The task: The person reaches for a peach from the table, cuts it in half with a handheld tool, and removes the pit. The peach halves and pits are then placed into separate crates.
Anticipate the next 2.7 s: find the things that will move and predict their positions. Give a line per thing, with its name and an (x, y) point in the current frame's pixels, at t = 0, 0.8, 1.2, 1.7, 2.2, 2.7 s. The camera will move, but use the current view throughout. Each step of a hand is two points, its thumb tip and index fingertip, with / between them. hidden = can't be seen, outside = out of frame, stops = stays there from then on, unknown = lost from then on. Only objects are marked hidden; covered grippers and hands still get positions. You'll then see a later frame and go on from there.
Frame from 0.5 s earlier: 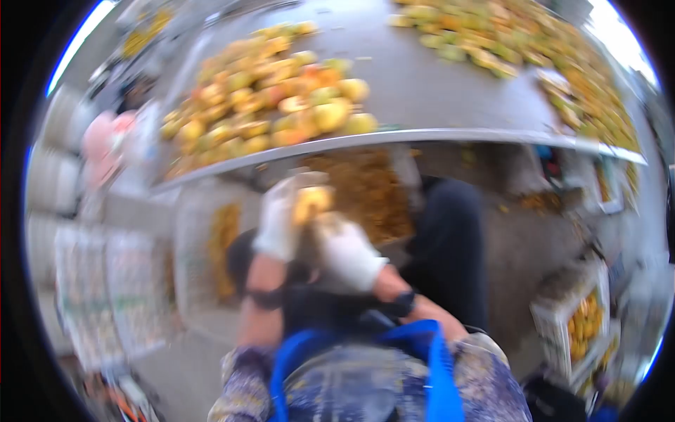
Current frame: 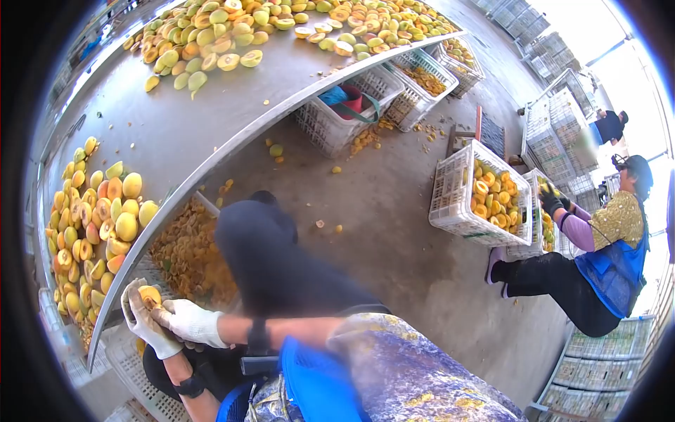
yellow peach half: (150, 295) (156, 300) (154, 301) (154, 300) (146, 309) (142, 307)
left hand: (131, 293)/(133, 284) (138, 291)/(142, 286) (135, 294)/(139, 288) (135, 295)/(140, 285) (127, 297)/(141, 298) (119, 296)/(140, 296)
right hand: (154, 308)/(160, 324) (162, 316)/(163, 317) (164, 317)/(168, 320) (168, 319)/(166, 319) (161, 324)/(162, 318) (150, 315)/(162, 335)

